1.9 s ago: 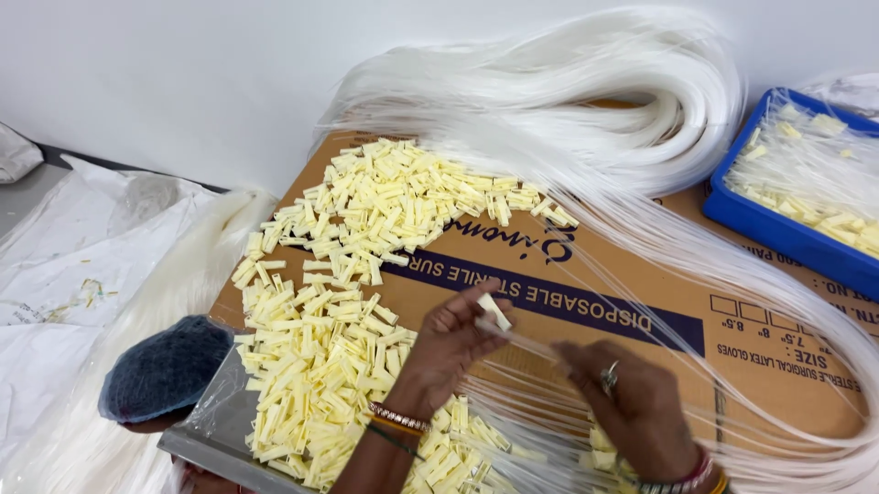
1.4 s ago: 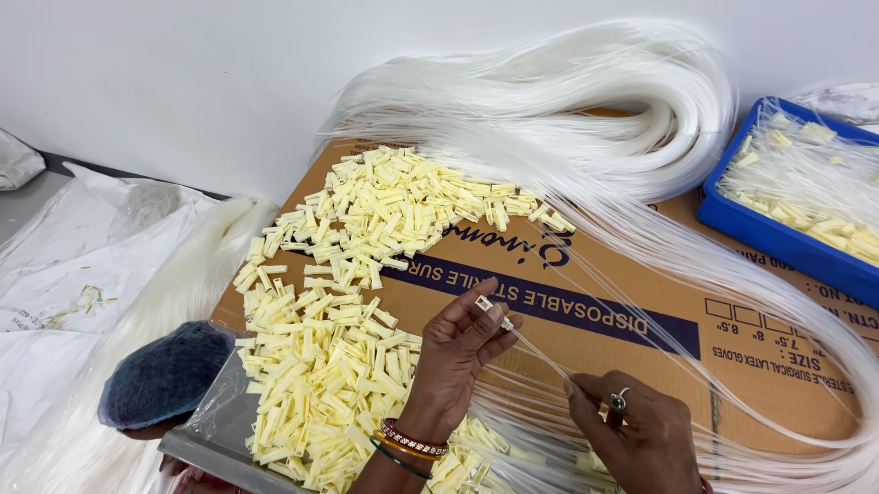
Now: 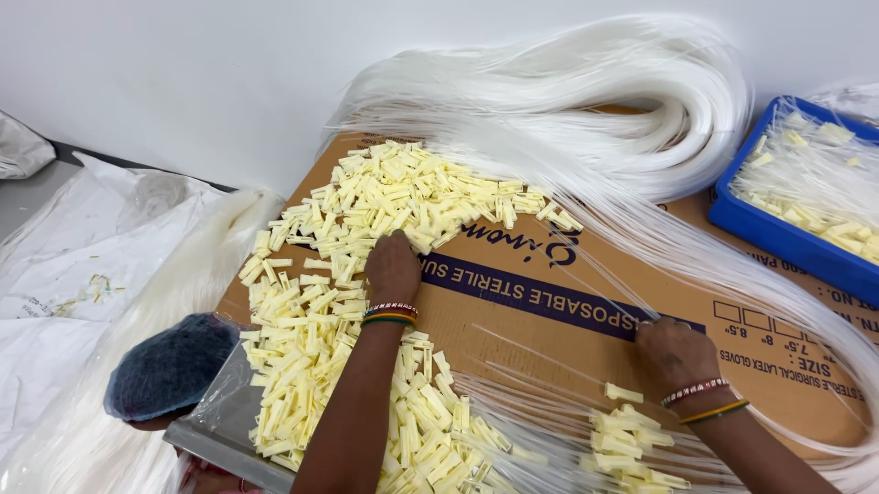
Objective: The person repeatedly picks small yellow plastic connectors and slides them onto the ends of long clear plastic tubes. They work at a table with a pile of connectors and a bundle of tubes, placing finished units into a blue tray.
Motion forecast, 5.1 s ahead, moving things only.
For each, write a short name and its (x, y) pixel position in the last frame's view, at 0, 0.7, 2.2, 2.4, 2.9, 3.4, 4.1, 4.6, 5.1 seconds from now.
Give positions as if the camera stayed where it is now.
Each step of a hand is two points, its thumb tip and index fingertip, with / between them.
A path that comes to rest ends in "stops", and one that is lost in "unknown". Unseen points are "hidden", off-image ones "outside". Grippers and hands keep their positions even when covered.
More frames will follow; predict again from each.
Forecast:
small yellow plastic connector: hidden (466, 306) (511, 334) (546, 375) (622, 396) hidden hidden hidden hidden
small yellow plastic connector: hidden hidden (457, 286) (457, 286) (464, 282) (476, 295) (500, 318) (543, 355) (623, 394)
long clear plastic tube: (625, 292) (534, 319) (535, 361) (558, 387) (549, 365) hidden hidden hidden hidden
long clear plastic tube: hidden hidden hidden hidden (605, 288) (517, 335) (539, 362) (559, 368) (550, 360)
left hand: (404, 247)/(401, 246) (484, 319)/(463, 299) (522, 343)/(518, 315) (533, 366)/(544, 351) (463, 289)/(455, 264) (484, 310)/(482, 281) (506, 322)/(501, 294) (551, 364)/(550, 335) (456, 272)/(459, 251)
right hand: (647, 353)/(657, 349) (560, 352)/(563, 338) (549, 388)/(553, 376) (559, 391)/(549, 363) (631, 329)/(628, 309) (553, 359)/(545, 335) (559, 393)/(562, 382) (563, 375)/(545, 351) (649, 351)/(653, 341)

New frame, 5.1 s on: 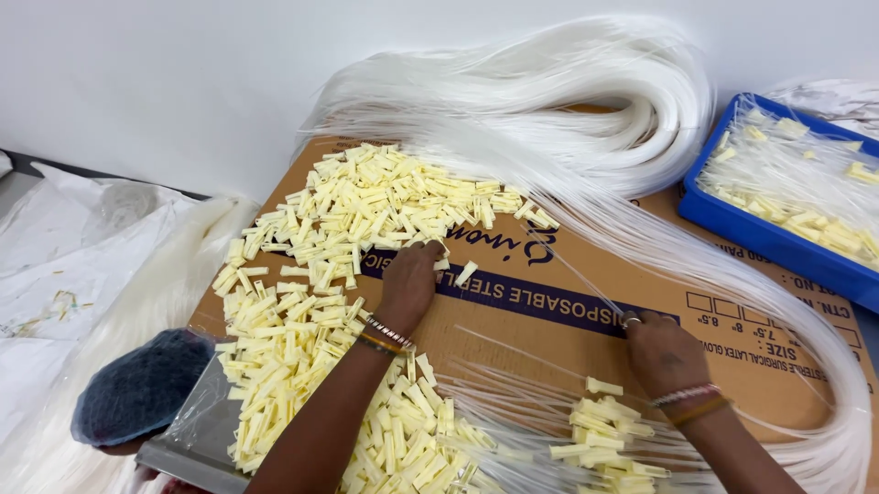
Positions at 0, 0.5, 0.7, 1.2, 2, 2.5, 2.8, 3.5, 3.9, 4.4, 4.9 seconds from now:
small yellow plastic connector: (441, 263) (451, 286) (480, 310) (493, 317) (604, 386) (604, 386) (604, 386) (604, 386) (604, 386) (604, 386) hidden
small yellow plastic connector: hidden (439, 259) (439, 259) (439, 259) (452, 257) (471, 282) (473, 286) (474, 288) (488, 298) (635, 385) hidden
long clear plastic tube: (597, 292) (549, 283) (511, 339) (527, 360) (517, 349) (517, 349) (517, 349) (517, 349) (517, 349) hidden hidden
long clear plastic tube: hidden hidden (586, 281) (586, 281) (587, 273) (508, 323) (518, 330) (521, 330) (524, 331) (576, 366) hidden
bundle of clear tubes with yellow connectors: (659, 450) (659, 450) (659, 450) (659, 450) (659, 450) (659, 450) (659, 450) (659, 450) (659, 450) (659, 450) (684, 449)
left hand: (437, 272)/(440, 252) (457, 304)/(456, 269) (477, 319)/(481, 281) (500, 326)/(495, 294) (443, 254)/(454, 249) (468, 284)/(470, 260) (468, 288)/(473, 263) (474, 289)/(471, 262) (501, 313)/(492, 277) (467, 329)/(472, 299) (543, 440)/(529, 375)
right hand: (627, 343)/(631, 333) (596, 315)/(590, 302) (543, 356)/(539, 340) (551, 389)/(552, 381) (620, 303)/(610, 272) (534, 351)/(533, 339) (546, 359)/(543, 350) (550, 356)/(549, 358) (548, 353)/(549, 351) (662, 386)/(655, 360) outside

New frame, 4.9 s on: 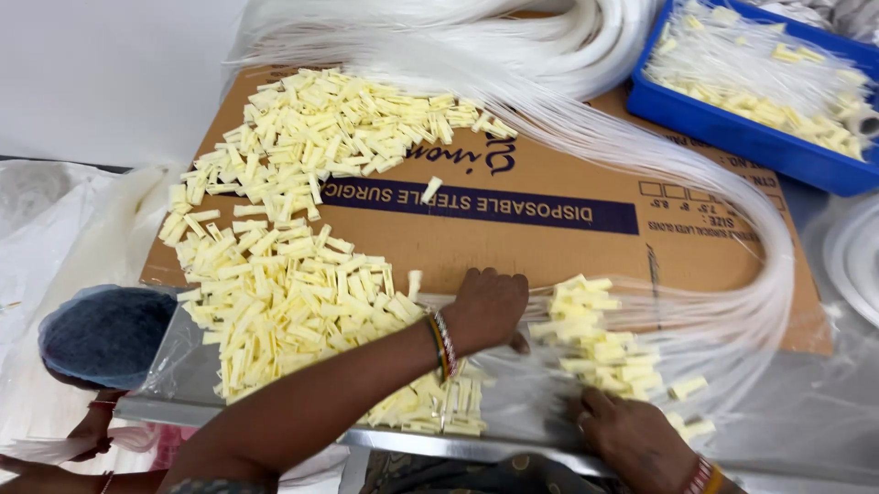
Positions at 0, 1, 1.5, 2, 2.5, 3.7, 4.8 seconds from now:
bundle of clear tubes with yellow connectors: (652, 343) (691, 358) (673, 359) (693, 342) (674, 337) (673, 270) (663, 251)
left hand: (528, 354)/(509, 300) (532, 352)/(538, 307) (539, 346)/(541, 294) (592, 306)/(547, 316) (546, 322)/(550, 295) (551, 243)/(575, 159) (566, 125)/(648, 83)
right hand: (593, 431)/(591, 424) (591, 335)/(583, 328) (583, 406)/(585, 402) (608, 336)/(613, 333) (608, 426)/(607, 414) (601, 255)/(628, 208) (593, 173)/(593, 170)

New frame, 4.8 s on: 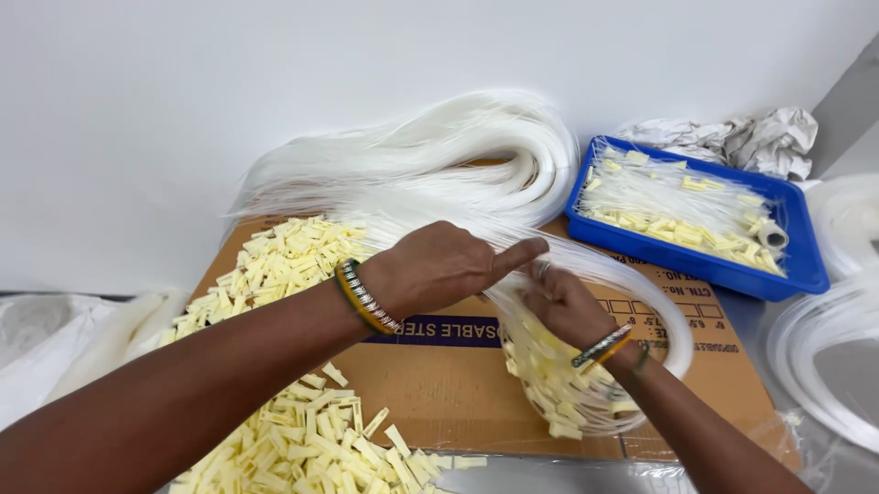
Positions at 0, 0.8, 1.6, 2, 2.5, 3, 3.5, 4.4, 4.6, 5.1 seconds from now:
bundle of clear tubes with yellow connectors: (577, 384) (551, 379) (548, 406) (548, 388) (575, 343) (581, 313) (579, 362) (634, 302) (609, 317) (579, 345)
left hand: (482, 266)/(540, 231) (433, 259)/(479, 228) (436, 225)/(495, 217) (436, 219)/(473, 204) (390, 266)/(409, 217) (398, 199)/(433, 166) (393, 284)/(423, 247) (396, 255)/(429, 222) (479, 355)/(476, 278) (520, 351)/(511, 328)
right hand: (524, 296)/(526, 291) (524, 343)/(503, 302) (520, 362)/(495, 337) (495, 328)/(495, 317) (510, 330)/(507, 303) (504, 343)/(518, 336) (518, 337)/(544, 233) (549, 292)/(553, 279) (524, 302)/(511, 284) (584, 312)/(588, 310)

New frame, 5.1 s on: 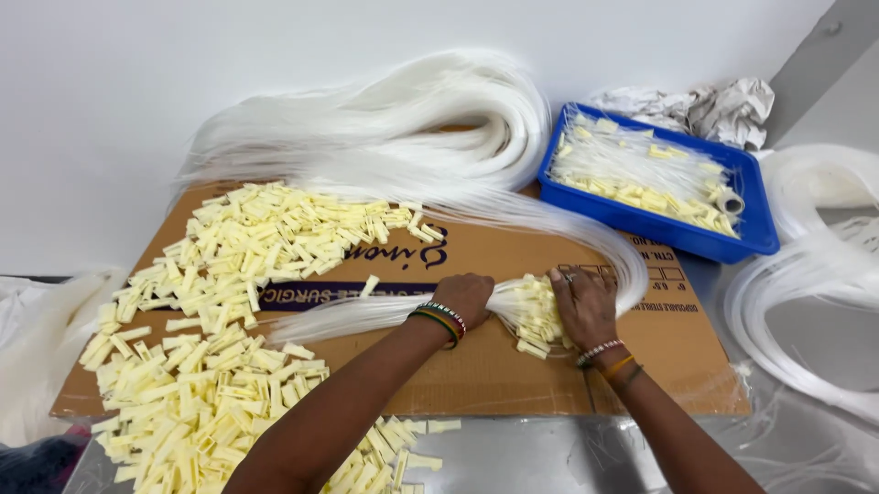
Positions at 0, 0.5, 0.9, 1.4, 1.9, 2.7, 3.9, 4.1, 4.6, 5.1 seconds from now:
bundle of clear tubes with yellow connectors: (547, 310) (555, 307) (569, 315) (578, 306) (529, 320) (467, 305) (501, 348) (494, 347) (473, 376) (489, 368)
short clear tie strand: hidden hidden outside (625, 404) (533, 365) (519, 363) (492, 300) (486, 298) (497, 314) (495, 315)
left hand: (490, 317)/(480, 296) (490, 303)/(485, 293) (483, 322)/(478, 308) (501, 320)/(497, 308) (506, 354)/(499, 334) (503, 327)/(520, 309) (484, 318)/(483, 310) (484, 315)/(482, 308) (489, 321)/(487, 314) (480, 295)/(475, 312)
right hand: (552, 278)/(555, 276) (604, 255)/(598, 247) outside/(716, 488) (631, 415)/(631, 409) (507, 371)/(517, 363) (510, 313)/(487, 321) (493, 309)/(494, 312) (494, 309)/(497, 302) (504, 308)/(501, 322) (503, 325)/(522, 335)

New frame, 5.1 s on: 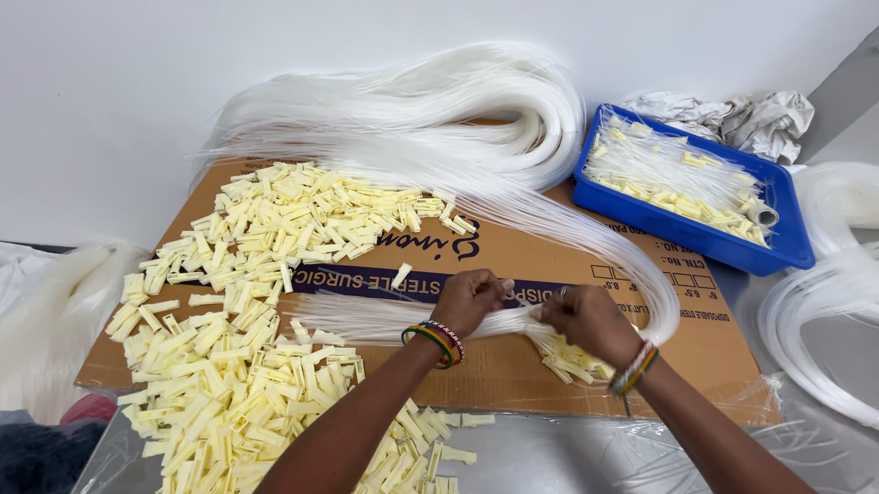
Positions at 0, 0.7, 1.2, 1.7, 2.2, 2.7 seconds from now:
bundle of clear tubes with yellow connectors: (577, 350) (577, 350) (577, 350) (577, 350) (577, 350) (617, 314)
left hand: (513, 283)/(505, 300) (518, 289)/(497, 293) (523, 323)/(523, 284) (517, 314)/(519, 292) (521, 296)/(518, 278) (514, 277)/(504, 262)
right hand: (535, 315)/(552, 327) (539, 302)/(531, 299) (531, 301)/(531, 311) (534, 321)/(513, 294) (528, 304)/(537, 306) (525, 340)/(544, 350)

